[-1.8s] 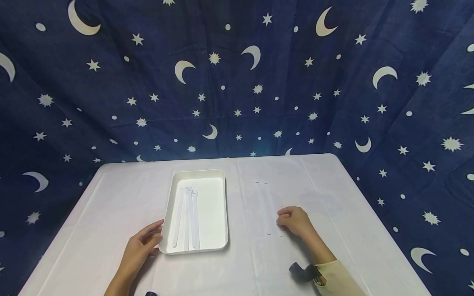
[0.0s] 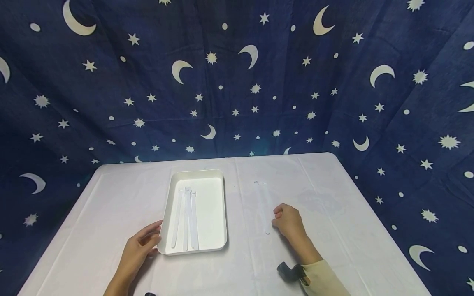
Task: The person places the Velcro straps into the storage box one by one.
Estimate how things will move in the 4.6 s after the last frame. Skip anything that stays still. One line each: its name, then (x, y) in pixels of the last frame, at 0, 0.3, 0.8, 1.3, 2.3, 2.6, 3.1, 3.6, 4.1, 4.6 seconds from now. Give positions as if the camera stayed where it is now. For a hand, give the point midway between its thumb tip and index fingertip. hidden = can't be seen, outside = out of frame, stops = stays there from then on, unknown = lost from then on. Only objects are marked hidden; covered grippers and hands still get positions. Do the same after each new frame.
white Velcro strap: (270, 207) (270, 207) (270, 207) (269, 205) (270, 201) (271, 200) (271, 198) (271, 196) (270, 192) (263, 191)
right hand: (277, 220) (277, 219) (279, 218) (276, 217) (276, 211) (277, 210) (277, 208) (277, 207) (275, 206) (268, 204)

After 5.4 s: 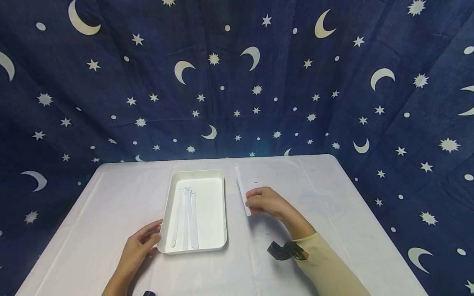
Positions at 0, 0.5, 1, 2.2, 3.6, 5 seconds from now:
white Velcro strap: (243, 192) (227, 194) (213, 203) (201, 214) (199, 218) (199, 218)
right hand: (247, 203) (231, 207) (216, 217) (205, 230) (257, 213) (267, 225)

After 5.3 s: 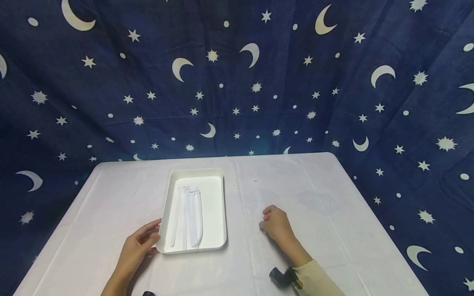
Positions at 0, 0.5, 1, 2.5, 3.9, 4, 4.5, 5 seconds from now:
white Velcro strap: (261, 206) (260, 205) (259, 202) (253, 190) (213, 202) (211, 203) (207, 206) (205, 212)
right hand: (265, 221) (266, 221) (265, 217) (259, 204) (216, 218) (215, 219) (210, 221) (208, 229)

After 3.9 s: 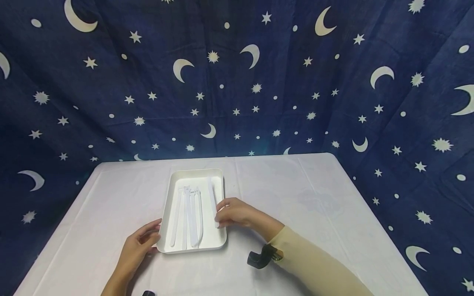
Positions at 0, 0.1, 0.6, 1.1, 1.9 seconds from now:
white Velcro strap: (213, 202) (211, 203) (207, 206) (205, 212) (204, 216)
right hand: (216, 218) (215, 219) (210, 221) (209, 229) (211, 234)

